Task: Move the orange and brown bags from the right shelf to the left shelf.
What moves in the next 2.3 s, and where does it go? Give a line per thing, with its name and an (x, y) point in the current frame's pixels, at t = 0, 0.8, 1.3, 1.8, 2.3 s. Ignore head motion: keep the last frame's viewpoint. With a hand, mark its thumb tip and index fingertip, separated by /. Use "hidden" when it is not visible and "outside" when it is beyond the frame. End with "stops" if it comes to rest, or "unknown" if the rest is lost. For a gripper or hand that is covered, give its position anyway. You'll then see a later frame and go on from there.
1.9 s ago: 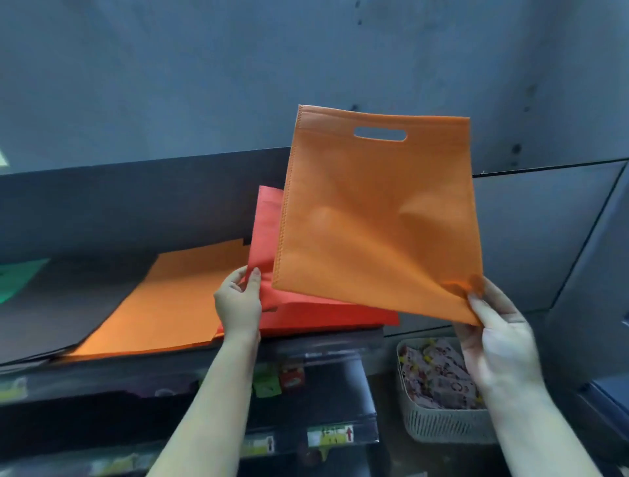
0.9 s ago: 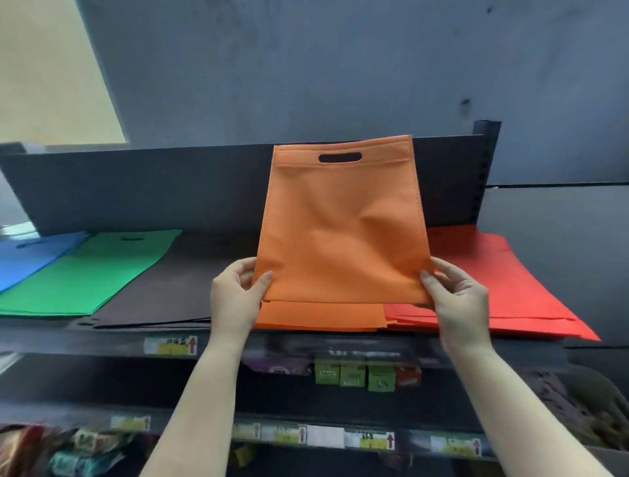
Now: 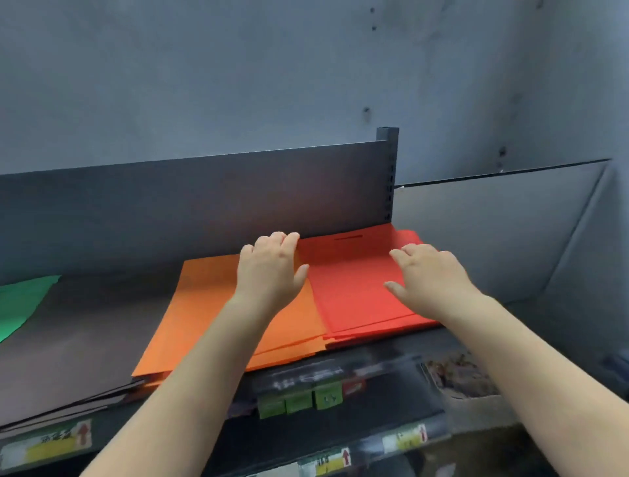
left hand: (308, 256)/(294, 227) outside outside outside outside
right hand: (380, 273)/(389, 245) outside outside outside outside

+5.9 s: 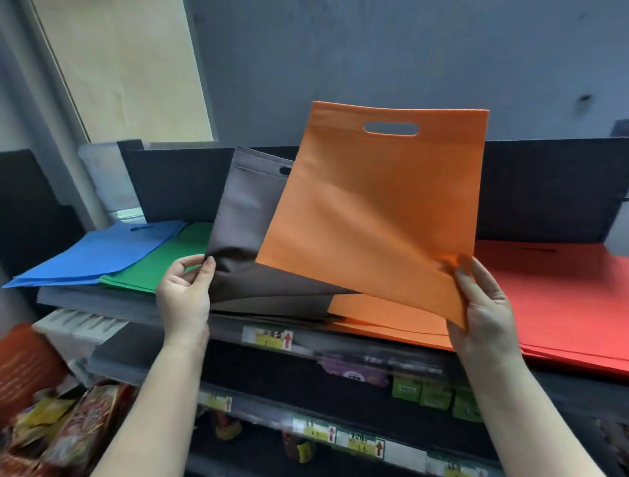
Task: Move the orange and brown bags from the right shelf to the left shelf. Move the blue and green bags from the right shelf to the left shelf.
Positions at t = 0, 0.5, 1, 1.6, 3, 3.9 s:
orange fabric bag: hidden hidden (354, 211) (397, 276) hidden hidden
brown fabric bag: (251, 231) (269, 271) (324, 276) stops
left hand: (209, 258)/(205, 259) (211, 260)/(209, 259) (260, 223)/(278, 237) (343, 280)/(332, 276) outside unknown

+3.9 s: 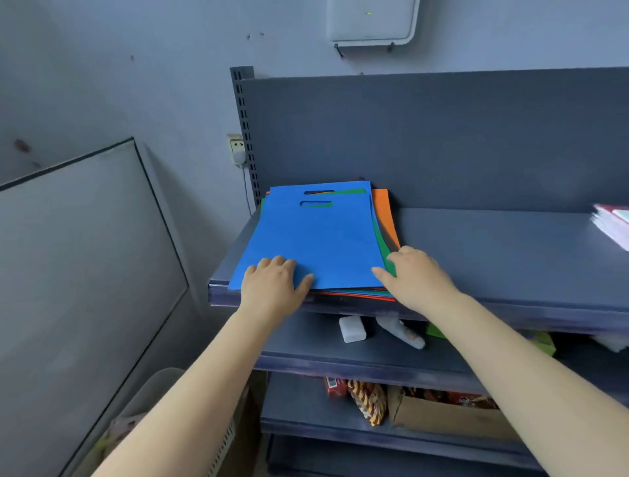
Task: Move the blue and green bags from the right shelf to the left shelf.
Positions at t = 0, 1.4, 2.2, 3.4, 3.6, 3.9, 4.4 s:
blue fabric bag: (313, 242) (357, 226) (217, 381) hidden hidden hidden hidden
green fabric bag: (381, 241) (263, 247) hidden hidden hidden hidden hidden
left hand: (310, 271)/(292, 266) (230, 273)/(227, 271) unknown
right hand: (373, 262)/(388, 259) (424, 260)/(420, 246) (366, 395)/(351, 379) unknown

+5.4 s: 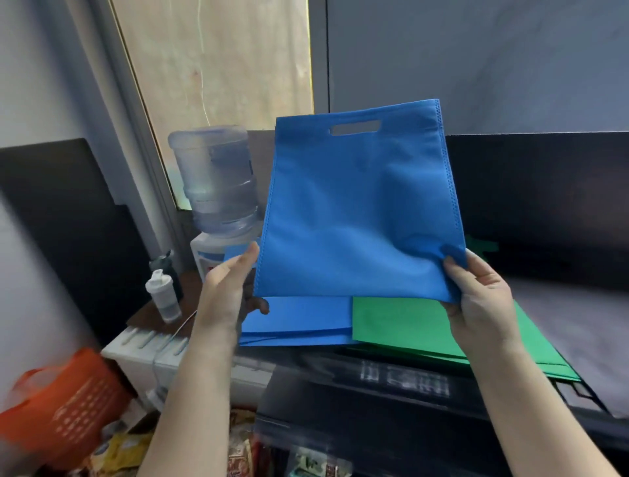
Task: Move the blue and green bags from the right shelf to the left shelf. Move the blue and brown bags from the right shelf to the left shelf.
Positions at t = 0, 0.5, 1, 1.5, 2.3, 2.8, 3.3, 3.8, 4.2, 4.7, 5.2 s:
blue fabric bag: (359, 207) (279, 277) (278, 293) stops
left hand: (256, 245)/(271, 258) (217, 295)/(211, 293) (270, 272)/(260, 257) (470, 300)/(454, 263) unknown
right hand: (440, 256)/(440, 245) (343, 283)/(350, 274) (360, 285)/(381, 268) (575, 347)/(606, 315) unknown

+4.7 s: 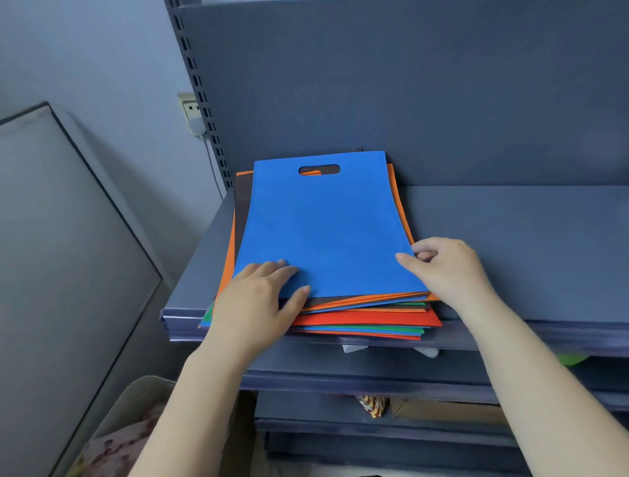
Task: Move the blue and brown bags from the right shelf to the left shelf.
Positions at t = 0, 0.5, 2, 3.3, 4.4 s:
blue fabric bag: (326, 228) (382, 207) (176, 308) hidden hidden
left hand: (311, 287)/(300, 259) (278, 265)/(258, 253) unknown
right hand: (396, 252)/(403, 254) (465, 234)/(457, 229) (352, 309)/(339, 306) unknown

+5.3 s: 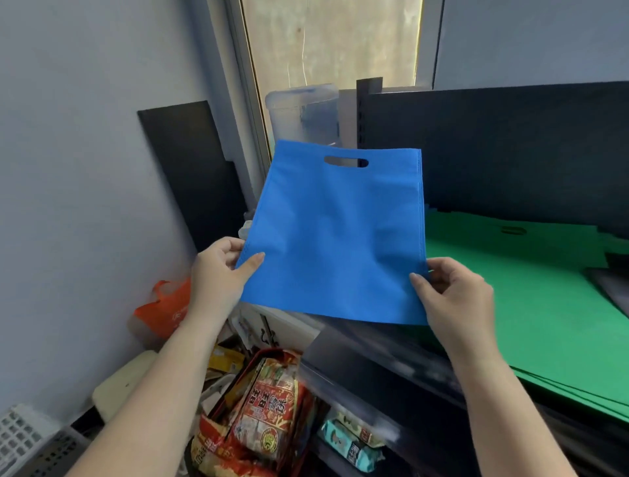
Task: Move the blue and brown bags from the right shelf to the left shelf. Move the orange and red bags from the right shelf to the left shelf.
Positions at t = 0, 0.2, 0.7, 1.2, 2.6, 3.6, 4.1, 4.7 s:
blue fabric bag: (339, 234) (332, 229) (280, 241) (280, 241) hidden hidden hidden hidden
left hand: (261, 250)/(256, 251) (276, 248)/(271, 248) (290, 234)/(284, 221) (376, 224)/(376, 199) unknown
right hand: (411, 274)/(414, 265) (407, 266)/(413, 257) (386, 248)/(409, 234) (472, 263)/(522, 235) unknown

